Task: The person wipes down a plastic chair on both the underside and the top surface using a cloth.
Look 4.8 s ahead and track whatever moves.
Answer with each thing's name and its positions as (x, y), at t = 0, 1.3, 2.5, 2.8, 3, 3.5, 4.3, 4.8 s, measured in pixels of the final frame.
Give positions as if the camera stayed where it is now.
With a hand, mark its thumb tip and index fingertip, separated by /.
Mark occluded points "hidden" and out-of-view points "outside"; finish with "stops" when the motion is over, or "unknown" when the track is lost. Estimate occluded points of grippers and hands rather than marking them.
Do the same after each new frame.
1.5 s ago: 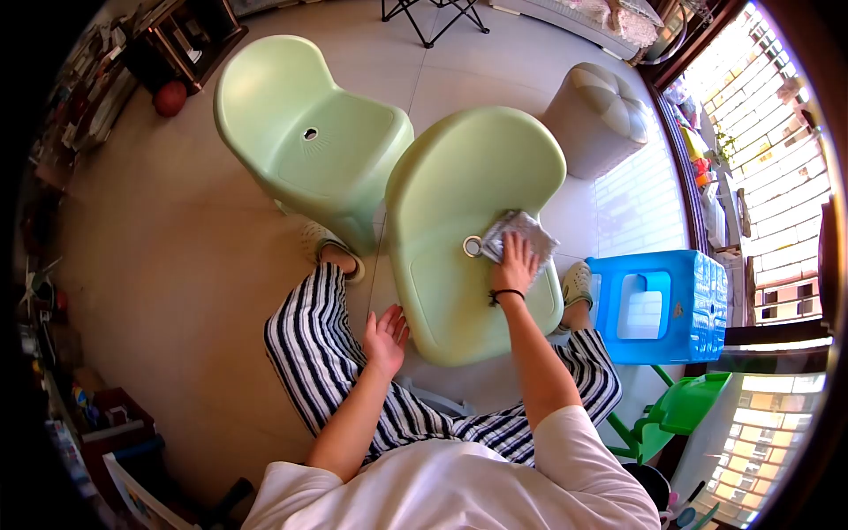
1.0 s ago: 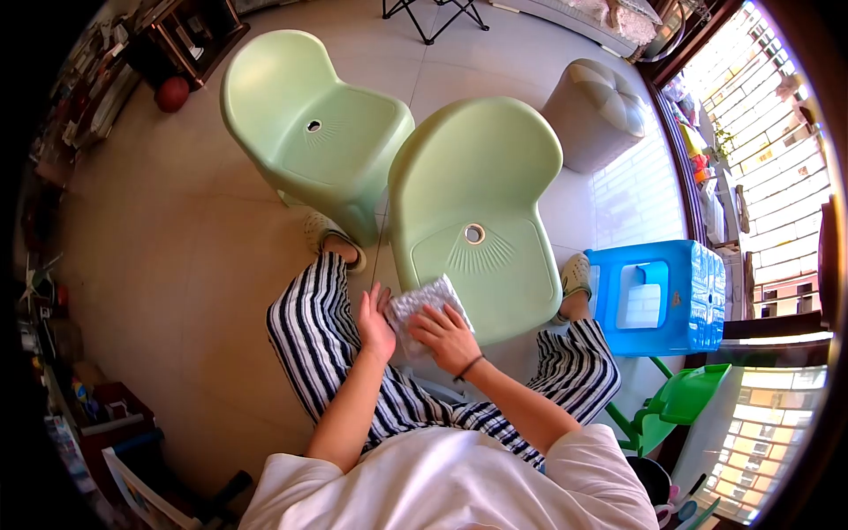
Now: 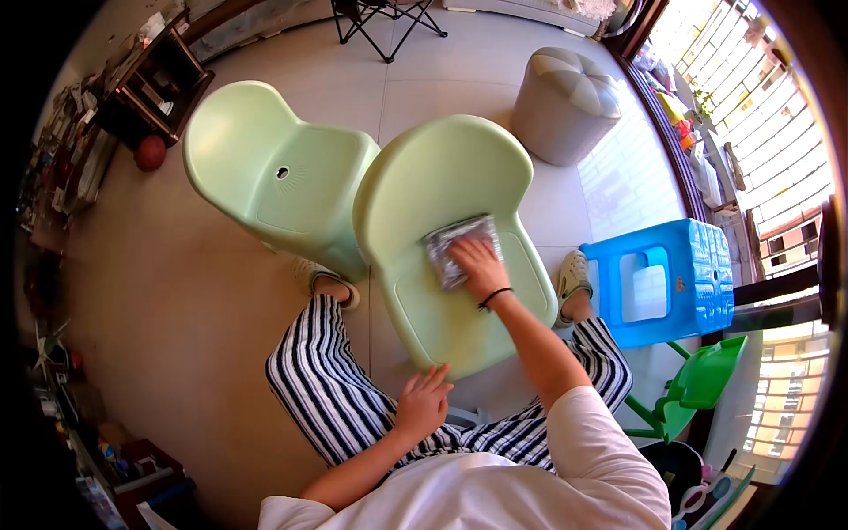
silver-gray cleaning cloth: (461, 249) (509, 278) (411, 338) (483, 358) (536, 309) (427, 265) (526, 336) (445, 265)
left hand: (443, 398)/(449, 389) (431, 383)/(436, 363) (390, 371)/(397, 363) (414, 373)/(419, 361) (421, 377)/(426, 364) (394, 365)/(386, 344) (420, 372)/(420, 355) (389, 357)/(387, 347)
right hand: (467, 266)/(451, 249) (511, 297)/(501, 276) (420, 369)/(401, 362) (496, 384)/(474, 377) (539, 335)/(525, 314) (418, 285)/(408, 259) (527, 365)/(513, 346) (435, 294)/(423, 266)

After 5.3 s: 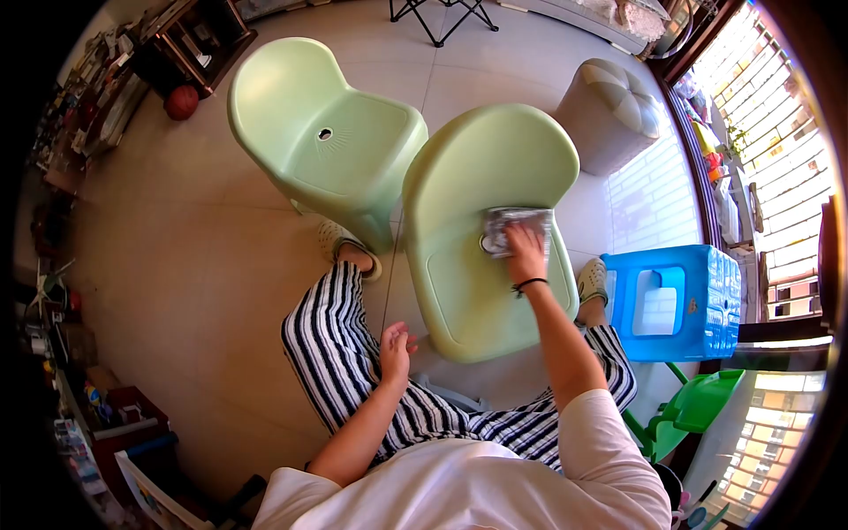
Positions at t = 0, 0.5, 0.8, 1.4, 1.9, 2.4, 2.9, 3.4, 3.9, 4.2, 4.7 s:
silver-gray cleaning cloth: (517, 233) (467, 336) (524, 304) (496, 357) (522, 269) (521, 244) (527, 340) (527, 334) (605, 312) (564, 288) (493, 331)
light green plastic chair: (489, 232) (489, 232) (489, 232) (495, 222) (527, 160) (540, 100) stops
light green plastic chair: (326, 138) (326, 138) (326, 138) (326, 138) (326, 138) (327, 132) (328, 134) (355, 165) (465, 238) (475, 243) (478, 241)
left hand: (403, 332)/(403, 323) (411, 329)/(418, 325) (419, 328)/(425, 327) (460, 319)/(447, 309) (446, 239)/(437, 233) (336, 192)/(335, 209) (322, 193)/(323, 212) (348, 236)/(337, 239) (431, 325)/(408, 304) (436, 327)/(415, 307) (390, 316)/(404, 313)
right hand: (514, 249)/(507, 228) (464, 365)/(451, 343) (518, 325)/(514, 307) (485, 365)/(501, 348) (523, 275)/(530, 257) (533, 248)/(535, 240) (540, 342)/(543, 335) (541, 335)/(545, 325) (590, 328)/(602, 317) (547, 306)/(553, 286) (486, 352)/(475, 333)

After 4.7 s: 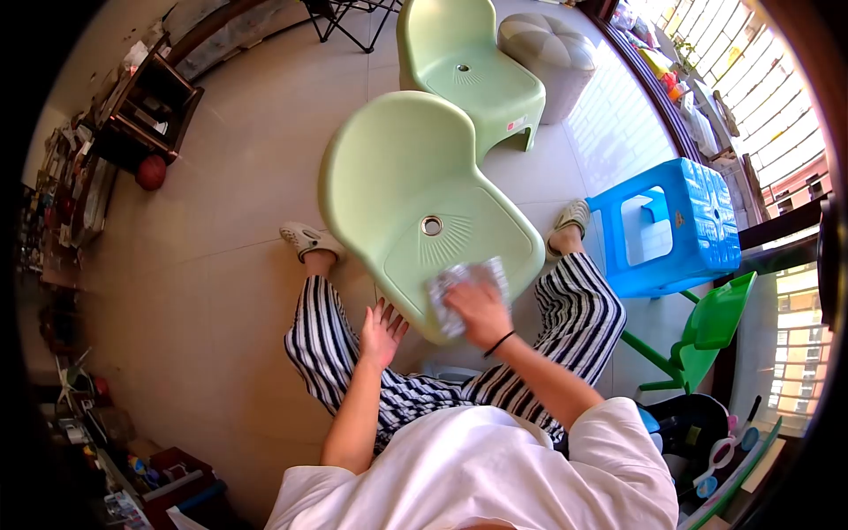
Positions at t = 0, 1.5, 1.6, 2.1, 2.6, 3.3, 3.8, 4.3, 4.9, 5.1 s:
silver-gray cleaning cloth: (468, 293) (413, 290) (461, 262) (392, 246) (491, 278) (482, 302) (484, 282) (467, 289) (475, 277) (473, 288)
left hand: (369, 304)/(385, 299) (349, 281)/(364, 277) (356, 277)/(373, 272) (344, 282)/(365, 274) (399, 289)/(388, 277) (401, 310)/(409, 310) (425, 297)/(433, 295) (432, 294)/(439, 282) (472, 337)/(472, 301) (458, 348)/(467, 310)
right hand: (467, 315)/(449, 299) (453, 316)/(423, 300) (494, 285)/(470, 263) (406, 270)/(393, 242) (503, 305)/(482, 286) (465, 331)/(453, 309) (468, 312)/(461, 286) (497, 282)/(499, 265) (509, 249)/(536, 223) (511, 265)/(538, 244)

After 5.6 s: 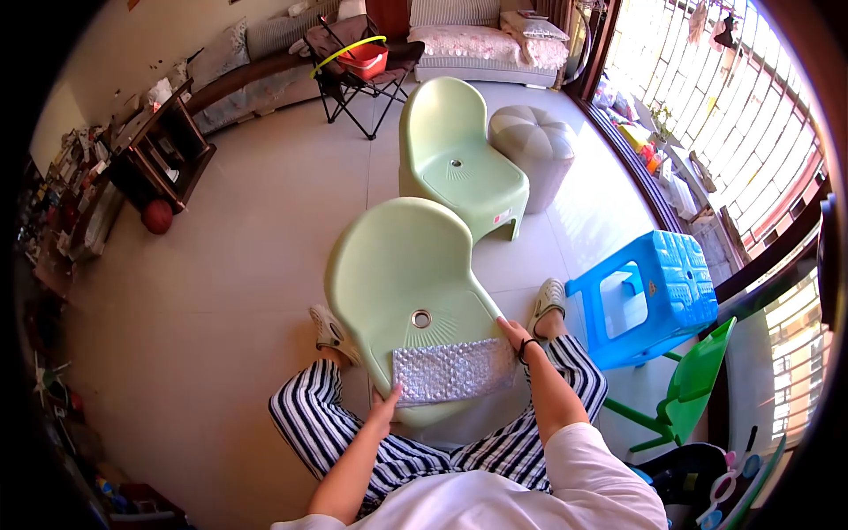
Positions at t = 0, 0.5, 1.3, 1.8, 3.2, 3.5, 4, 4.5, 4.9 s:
silver-gray cleaning cloth: (453, 371) (453, 371) (475, 371) (505, 301) (462, 337) (462, 366) (483, 301) (492, 366) (517, 329)
light green plastic chair: (419, 309) (478, 305) (485, 298) stops
left hand: (395, 385)/(375, 383) (425, 368)/(405, 342) (444, 391)/(447, 370) (484, 326)/(486, 300) (428, 367)/(416, 339) (431, 395)/(422, 368) (460, 324)/(457, 300) (468, 395)/(469, 371) (493, 360)/(495, 336)
right hand: (494, 320)/(502, 322) (535, 357)/(541, 363) (473, 399)/(473, 380) (503, 321)/(505, 302) (446, 361)/(444, 339) unknown

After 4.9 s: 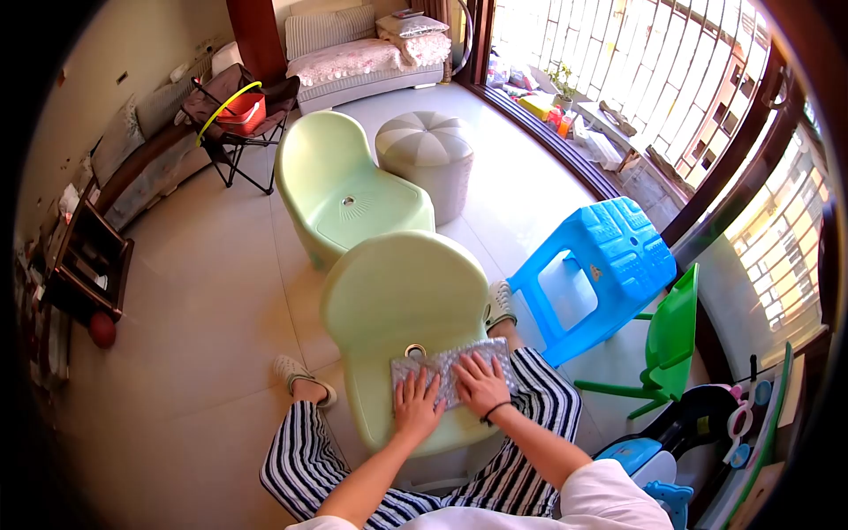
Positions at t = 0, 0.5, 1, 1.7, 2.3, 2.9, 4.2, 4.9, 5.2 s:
silver-gray cleaning cloth: (452, 375) (453, 376) (439, 405) (394, 386) (393, 382) (425, 409) (454, 423) (409, 357) (415, 412)
left hand: (444, 402)/(437, 377) (443, 396)/(433, 372) (427, 430)/(419, 407) (384, 416)/(368, 394) (379, 414)/(359, 394) (419, 429)/(409, 406) (448, 445)/(447, 423) (401, 379)/(392, 356) (408, 441)/(399, 419)
right hand: (460, 384)/(456, 366) (461, 387)/(459, 368) (443, 418)/(437, 399) (394, 404)/(382, 384) (385, 403)/(375, 385) (436, 420)/(431, 403) (466, 437)/(465, 420) (416, 365)/(413, 345) (422, 425)/(415, 407)

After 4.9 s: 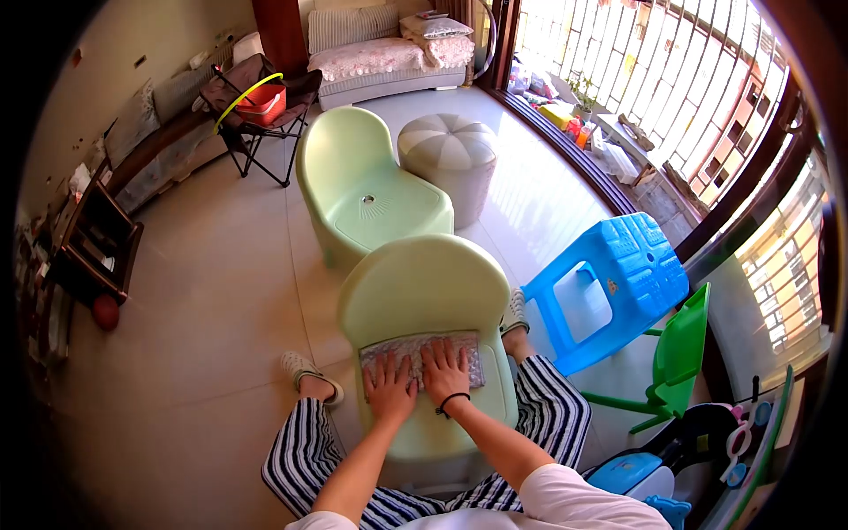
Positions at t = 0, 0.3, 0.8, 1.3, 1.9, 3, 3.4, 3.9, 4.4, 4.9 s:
silver-gray cleaning cloth: (423, 360) (426, 416) (403, 388) (420, 374) (450, 404) (455, 421) (424, 355) (420, 435) (394, 374) (391, 390)
left hand: (414, 382)/(407, 359) (417, 444)/(410, 422) (388, 414)/(376, 395) (414, 392)/(408, 371) (449, 424)/(449, 400) (454, 444)/(456, 420) (421, 374)/(416, 350) (418, 463)/(413, 440) (377, 398)/(367, 377) (374, 415)/(359, 390)
right hand: (430, 369)/(428, 348) (432, 429)/(427, 411) (398, 404)/(391, 384) (441, 385)/(439, 365) (465, 413)/(462, 395) (471, 431)/(468, 414) (439, 360)/(437, 342) (433, 452)/(425, 434) (392, 386)/(384, 368) (386, 407)/(375, 390)

